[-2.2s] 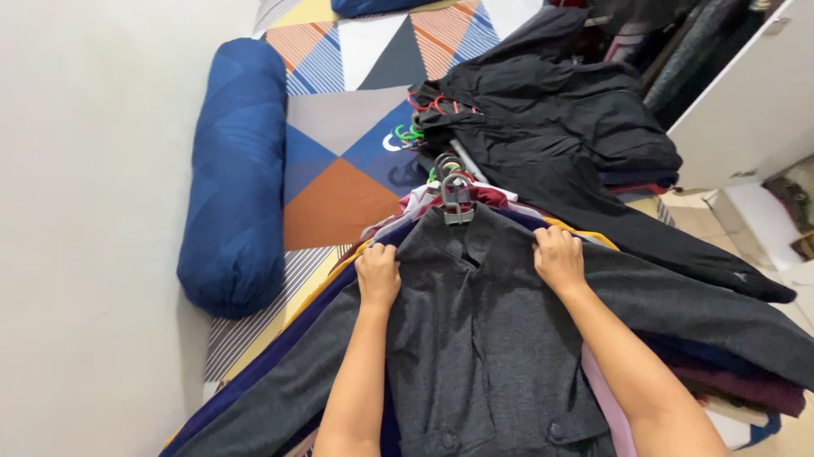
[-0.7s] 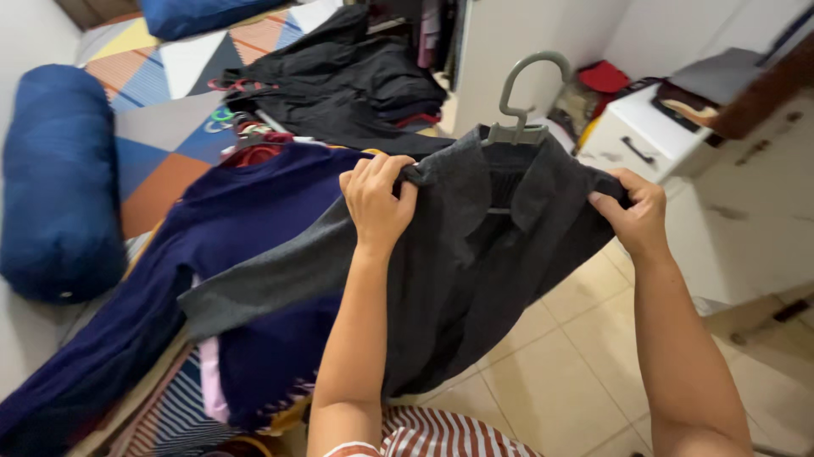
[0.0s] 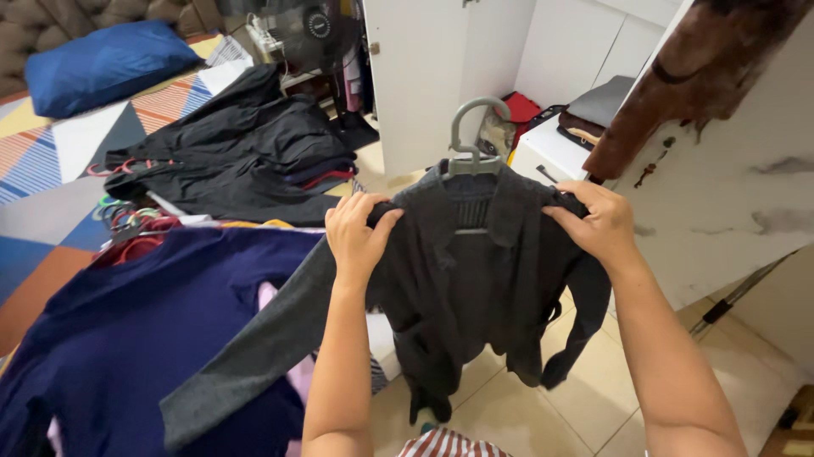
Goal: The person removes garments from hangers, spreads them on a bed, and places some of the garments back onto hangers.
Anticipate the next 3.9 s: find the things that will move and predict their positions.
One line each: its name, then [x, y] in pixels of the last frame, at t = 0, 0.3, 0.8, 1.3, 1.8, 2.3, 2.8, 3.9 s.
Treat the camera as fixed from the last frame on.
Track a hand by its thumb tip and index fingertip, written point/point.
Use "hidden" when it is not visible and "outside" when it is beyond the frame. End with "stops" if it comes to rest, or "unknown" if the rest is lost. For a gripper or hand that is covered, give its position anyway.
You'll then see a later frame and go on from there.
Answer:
dark gray coat on gray hanger: [468, 286] [487, 232] [455, 191] [413, 176] [392, 164] [397, 106] [413, 46] outside
left hand: [402, 212]/[387, 206] [420, 171]/[403, 166] [399, 139]/[389, 133] [354, 144]/[345, 140] [332, 134]/[324, 132] [362, 71]/[355, 67] [392, 3]/outside outside
right hand: [549, 206]/[561, 188] [549, 158]/[561, 138] [491, 91]/[504, 73] [415, 79]/[424, 59] [377, 86]/[382, 70] [389, 46]/[392, 40] outside outside

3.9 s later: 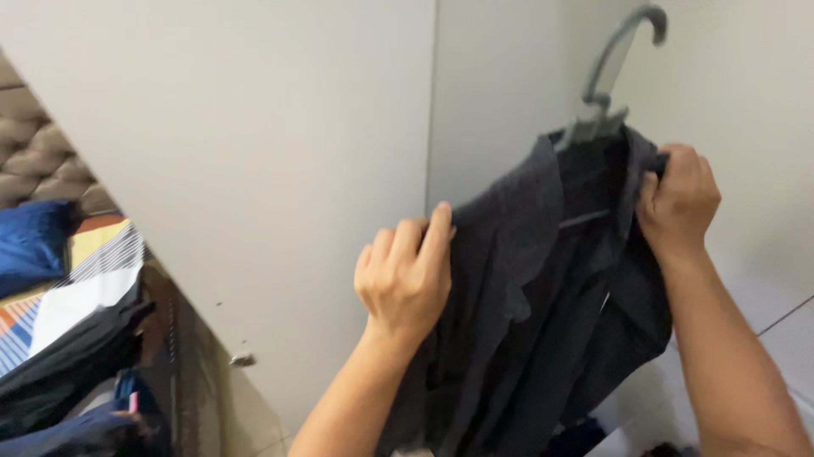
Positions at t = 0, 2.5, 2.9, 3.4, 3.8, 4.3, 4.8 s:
dark gray coat on gray hanger: [534, 330] [561, 140] [556, 155] [536, 165] [545, 168] [528, 151] [526, 156]
left hand: [447, 221]/[442, 204] outside/[625, 6] [580, 88]/[574, 41] [554, 163]/[548, 123] [577, 191]/[573, 141] [565, 231]/[570, 199] [561, 238]/[563, 211]
right hand: [653, 172]/[661, 166] [638, 28]/[631, 36] [614, 78]/[633, 47] [623, 111]/[638, 99] [637, 134]/[640, 130] [617, 220]/[622, 206] [649, 218]/[659, 210]

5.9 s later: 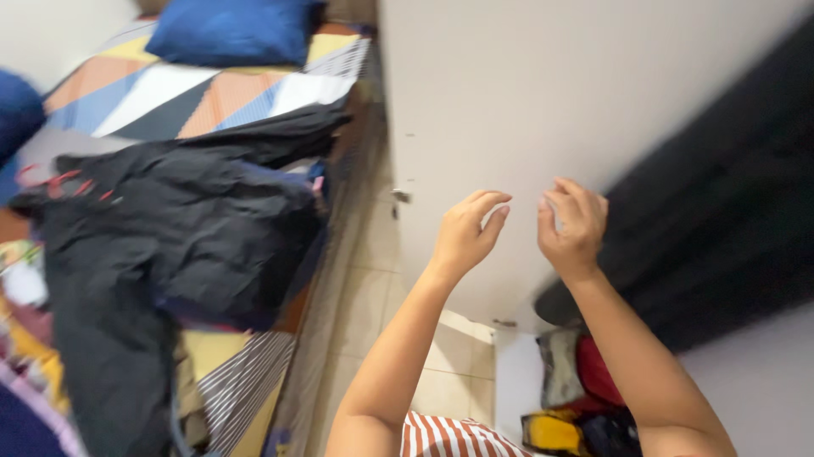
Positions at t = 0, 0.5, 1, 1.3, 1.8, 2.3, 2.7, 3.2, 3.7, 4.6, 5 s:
black jacket on red hanger: [178, 235] [178, 235] [178, 235] [178, 235] [178, 235] [192, 219] [201, 208] [222, 215] [289, 206] [488, 297] [540, 373]
left hand: [507, 207]/[510, 196] [272, 232]/[272, 224] [140, 230]/[139, 225] [101, 207]/[99, 205] [99, 227]/[59, 223] [99, 233]/[67, 225] [118, 197]/[76, 188] [121, 162]/[113, 158] [207, 140]/[199, 132] [456, 197]/[455, 189] [540, 265]/[543, 257]
right hand: [547, 200]/[550, 192] [320, 203]/[319, 197] [197, 178]/[196, 175] [154, 152]/[154, 150] [139, 151]/[130, 141] [140, 153]/[141, 145] [171, 123]/[180, 120] [263, 120]/[268, 116] [372, 146]/[380, 148] [610, 316]/[621, 321] outside

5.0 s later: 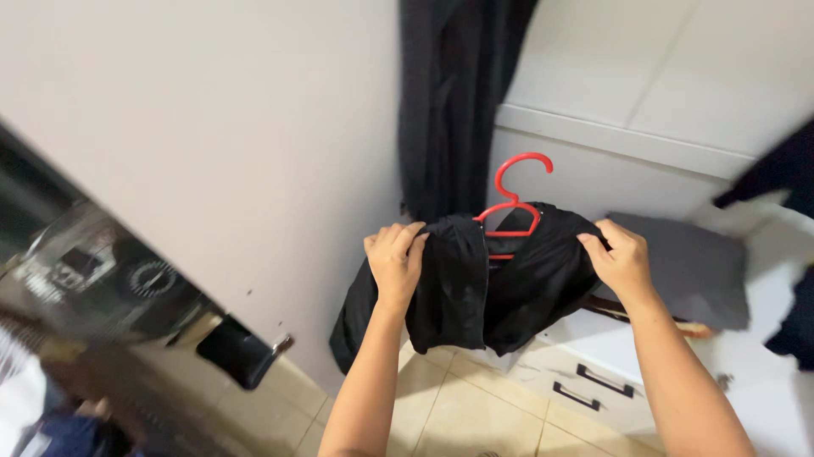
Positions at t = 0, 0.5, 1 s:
black jacket on red hanger: [477, 286] [585, 303] [790, 262]
left hand: [425, 232]/[421, 226] [594, 197]/[592, 190] outside
right hand: [582, 231]/[589, 229] [786, 292]/[813, 314] outside

